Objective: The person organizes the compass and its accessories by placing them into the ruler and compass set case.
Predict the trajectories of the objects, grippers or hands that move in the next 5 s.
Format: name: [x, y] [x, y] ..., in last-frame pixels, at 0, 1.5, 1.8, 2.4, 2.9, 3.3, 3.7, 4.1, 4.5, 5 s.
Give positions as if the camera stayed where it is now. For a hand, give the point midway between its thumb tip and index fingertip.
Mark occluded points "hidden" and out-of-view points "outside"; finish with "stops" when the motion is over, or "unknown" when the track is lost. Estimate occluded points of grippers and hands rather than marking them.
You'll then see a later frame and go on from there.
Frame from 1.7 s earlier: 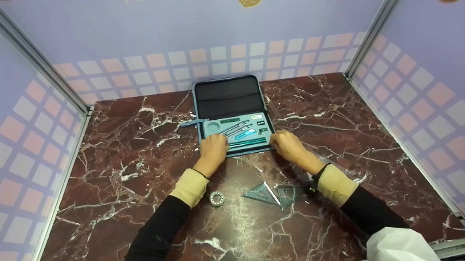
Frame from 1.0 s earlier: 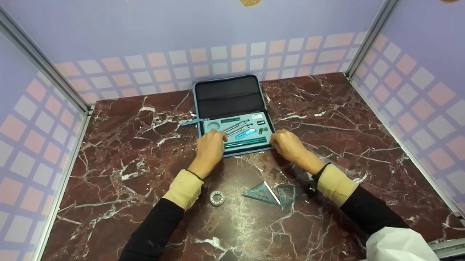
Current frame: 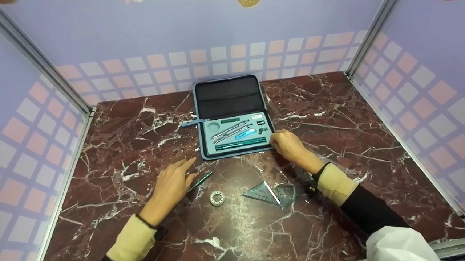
green pencil: [196, 184] [195, 185] [195, 186] [194, 185] [193, 184] [195, 170] [207, 157] [224, 147] [238, 143] [242, 141]
left hand: [193, 163] [181, 191] [180, 191] [178, 189] [176, 189] [179, 174] [189, 163] [202, 153] [217, 143] [227, 139]

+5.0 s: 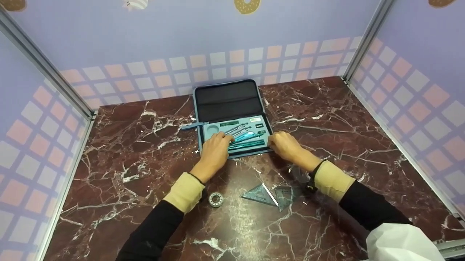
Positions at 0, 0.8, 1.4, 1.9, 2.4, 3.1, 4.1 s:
left hand: [226, 141] [230, 142] [230, 144] [229, 146] [228, 145] [232, 170] [222, 198]

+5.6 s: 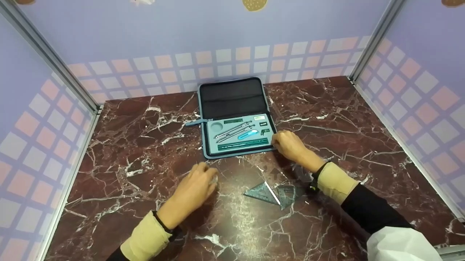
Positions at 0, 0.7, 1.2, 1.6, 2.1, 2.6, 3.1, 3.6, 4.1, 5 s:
small roll of tape: [213, 179] [207, 150] [209, 133] [212, 128] [213, 125] [216, 125] stops
left hand: [214, 176] [210, 146] [211, 130] [212, 125] [213, 120] [216, 121] [218, 123] [218, 123] [214, 124] [216, 133]

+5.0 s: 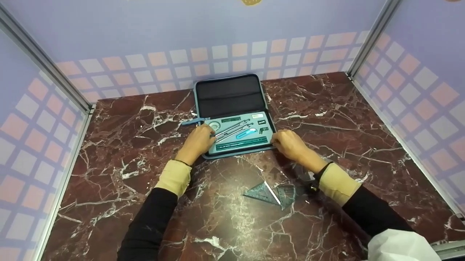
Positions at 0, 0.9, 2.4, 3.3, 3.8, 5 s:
large clear triangle ruler: hidden [315, 176] [318, 174] [319, 171] [306, 159] [242, 82]
left hand: [213, 132] [203, 119] [195, 105] stops
right hand: [271, 141] [290, 149] [300, 159] [300, 159] [307, 144] [257, 67]

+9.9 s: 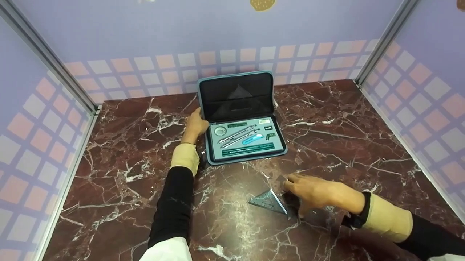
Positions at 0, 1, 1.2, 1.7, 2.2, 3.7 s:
narrow teal triangle ruler: [293, 202] [294, 201] [293, 201] [294, 201] [295, 196] [269, 107]
right hand: [291, 200] [292, 198] [293, 198] [293, 197] [295, 190] [273, 98]

